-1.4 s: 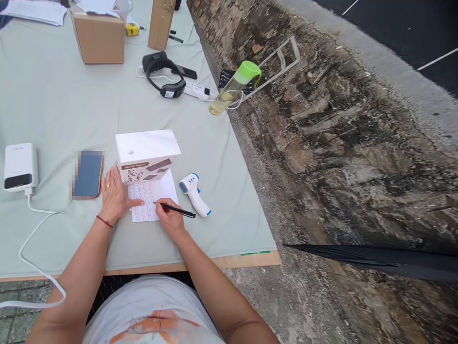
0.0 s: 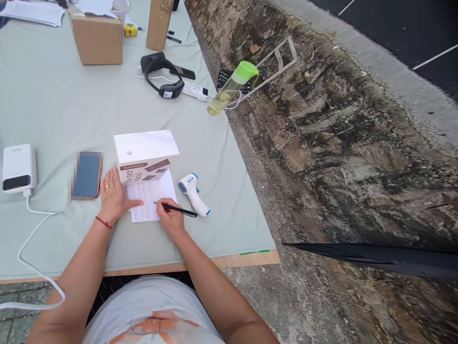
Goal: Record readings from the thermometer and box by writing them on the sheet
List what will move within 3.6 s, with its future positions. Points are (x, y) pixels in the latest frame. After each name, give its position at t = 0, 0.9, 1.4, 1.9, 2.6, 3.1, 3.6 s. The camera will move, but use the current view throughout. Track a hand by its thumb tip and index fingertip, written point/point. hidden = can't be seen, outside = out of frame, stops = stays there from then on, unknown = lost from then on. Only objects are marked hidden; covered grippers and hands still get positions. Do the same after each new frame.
black pen: (178, 209) (178, 209) (180, 215) (158, 226) (158, 226) (158, 226) hidden
white and blue infrared thermometer: (193, 194) (193, 194) (193, 194) (189, 185) (156, 189) stops
white Super Meal box: (146, 156) (146, 156) (146, 156) (143, 156) (138, 157) stops
right hand: (158, 204)/(156, 205) (160, 204)/(157, 205) (169, 201)/(164, 197) (181, 198)/(184, 186) (152, 193)/(146, 195) unknown

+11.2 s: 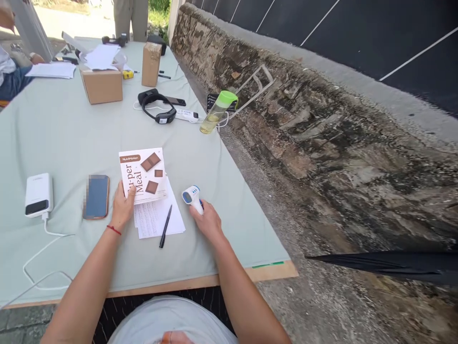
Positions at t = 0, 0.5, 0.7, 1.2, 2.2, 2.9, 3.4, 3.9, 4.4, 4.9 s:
black pen: (166, 226) (166, 226) (166, 226) (166, 226) (166, 226) (168, 229) (196, 238) (193, 234) (186, 227) (185, 227)
white and blue infrared thermometer: (193, 199) (161, 207) (160, 205) (158, 208) (191, 206) (200, 210) stops
white Super Meal box: (142, 175) (145, 177) (145, 176) (146, 177) (145, 176) (149, 179) (150, 177) (152, 175) stops
left hand: (134, 185)/(132, 180) (135, 190)/(133, 181) (136, 191)/(134, 181) (140, 193)/(132, 180) (142, 194)/(130, 178) (146, 200)/(135, 181) unknown
right hand: (190, 205)/(194, 203) (159, 207)/(158, 216) (158, 207)/(155, 214) (155, 210)/(152, 214) (187, 207)/(183, 207) (169, 219)/(170, 211) (182, 226)/(181, 223) (170, 227)/(168, 226) (166, 224)/(167, 226) (166, 224)/(166, 226)

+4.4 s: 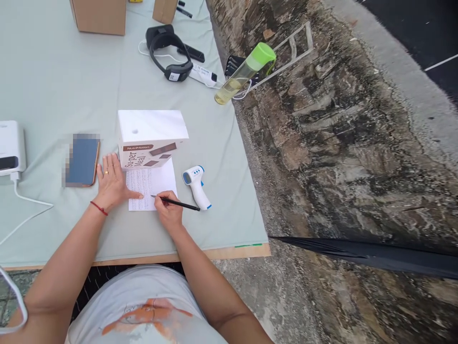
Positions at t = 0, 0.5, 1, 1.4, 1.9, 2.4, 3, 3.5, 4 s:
black pen: (177, 203) (176, 203) (176, 203) (177, 203) (177, 203) (179, 204) (182, 209) (160, 196) (160, 196)
right hand: (156, 198)/(156, 200) (156, 198)/(156, 200) (157, 198)/(157, 200) (157, 198)/(157, 200) (158, 198)/(158, 200) (159, 198)/(160, 199) (165, 196)/(162, 195) (175, 190)/(168, 178) (169, 190)/(164, 182)

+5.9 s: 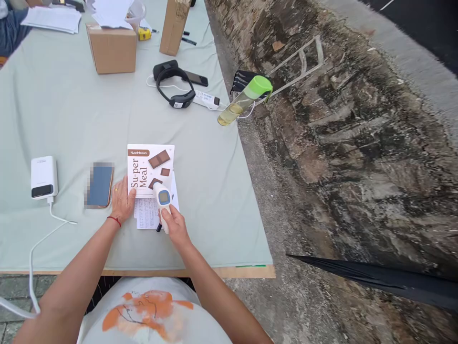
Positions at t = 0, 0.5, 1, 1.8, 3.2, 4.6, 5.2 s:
black pen: (159, 226) (159, 226) (159, 226) (159, 226) (178, 233) (180, 227) (180, 227)
white and blue infrared thermometer: (163, 204) hidden hidden (196, 202) (204, 210) stops
white Super Meal box: (150, 170) (150, 170) (149, 169) (147, 166) (159, 168) stops
left hand: (133, 189)/(132, 176) (137, 189)/(132, 176) (138, 189)/(131, 176) (141, 191)/(124, 169) (153, 202)/(131, 171) stops

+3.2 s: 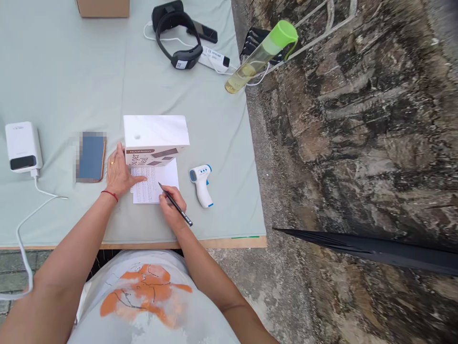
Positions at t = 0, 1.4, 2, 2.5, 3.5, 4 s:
left hand: (148, 178)/(123, 144) (145, 181)/(127, 147) (145, 180)/(126, 146) (145, 181)/(126, 146) (145, 180)/(127, 147) (144, 169)/(127, 146)

